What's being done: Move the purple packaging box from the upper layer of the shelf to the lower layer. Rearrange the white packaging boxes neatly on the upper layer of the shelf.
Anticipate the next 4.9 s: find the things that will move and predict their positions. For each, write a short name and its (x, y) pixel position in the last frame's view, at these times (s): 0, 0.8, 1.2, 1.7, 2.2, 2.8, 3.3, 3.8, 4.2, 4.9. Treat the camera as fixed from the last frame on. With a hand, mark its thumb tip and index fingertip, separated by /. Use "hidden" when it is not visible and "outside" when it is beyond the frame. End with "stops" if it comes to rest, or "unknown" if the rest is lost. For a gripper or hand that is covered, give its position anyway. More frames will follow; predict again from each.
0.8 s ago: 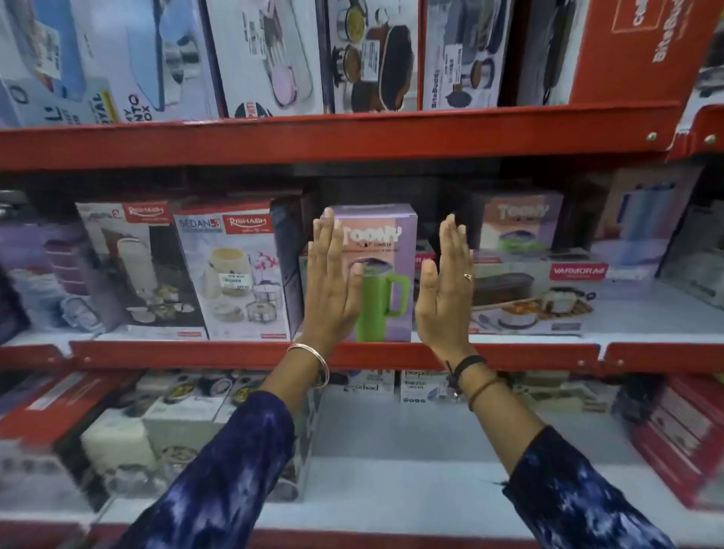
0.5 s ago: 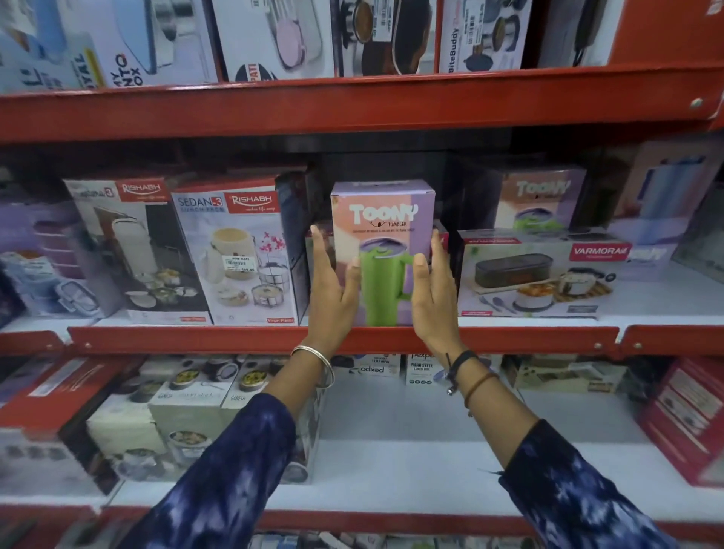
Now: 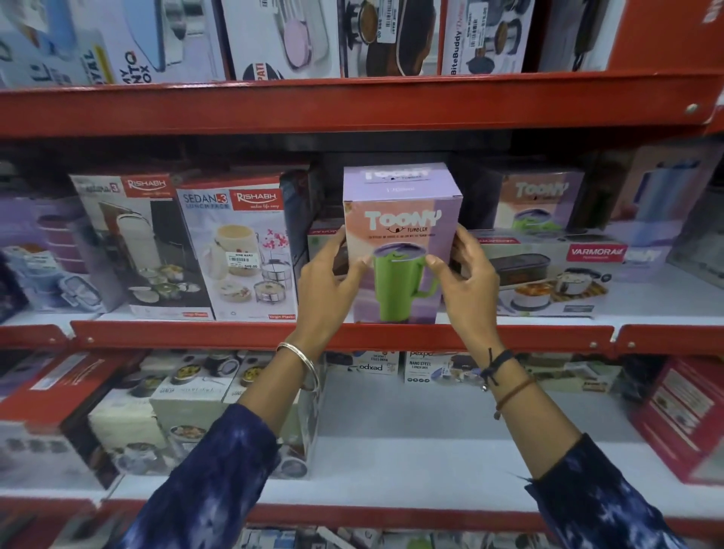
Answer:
purple Toony tumbler box: (399, 247) (488, 382) (481, 427) (474, 428) stops
white Varmora lunch box carton: (545, 275) (545, 275) (545, 275) (545, 275) (545, 275) (542, 268) (507, 283) (454, 281) (393, 277) (377, 283)
left hand: (366, 254)/(352, 226) (452, 389)/(431, 349) (449, 443)/(436, 417) (441, 446)/(436, 415) (471, 328)/(458, 306) (473, 279)/(461, 269) (412, 295)/(403, 277) (379, 297)/(352, 264) (346, 295)/(312, 266) (368, 313)/(336, 278)
right hand: (427, 257)/(451, 223) (521, 399)/(542, 358) (513, 450)/(520, 415) (503, 447)/(510, 419) (578, 343)/(589, 324) (623, 284)/(617, 268) (605, 297)/(608, 278) (552, 297)/(560, 276) (459, 292)/(475, 273) (444, 299)/(452, 254)

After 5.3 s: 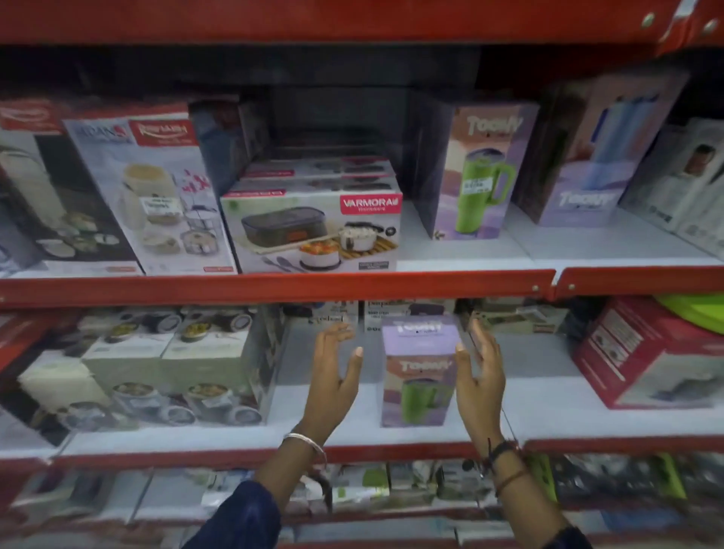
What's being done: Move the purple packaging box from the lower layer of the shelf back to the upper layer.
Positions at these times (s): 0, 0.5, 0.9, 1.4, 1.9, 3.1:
purple Toony tumbler box: (420, 374) (421, 371) (441, 372) (430, 303) (484, 236) (499, 194)
left hand: (360, 347)/(358, 335) (390, 393)/(384, 369) (403, 396)/(396, 369) (376, 286)/(372, 266) (425, 233)/(414, 212) (448, 242)/(474, 187)
right hand: (459, 347)/(471, 322) (449, 386)/(454, 370) (478, 391)/(480, 367) (484, 313)/(487, 279) (528, 267)/(545, 214) (504, 241)/(526, 182)

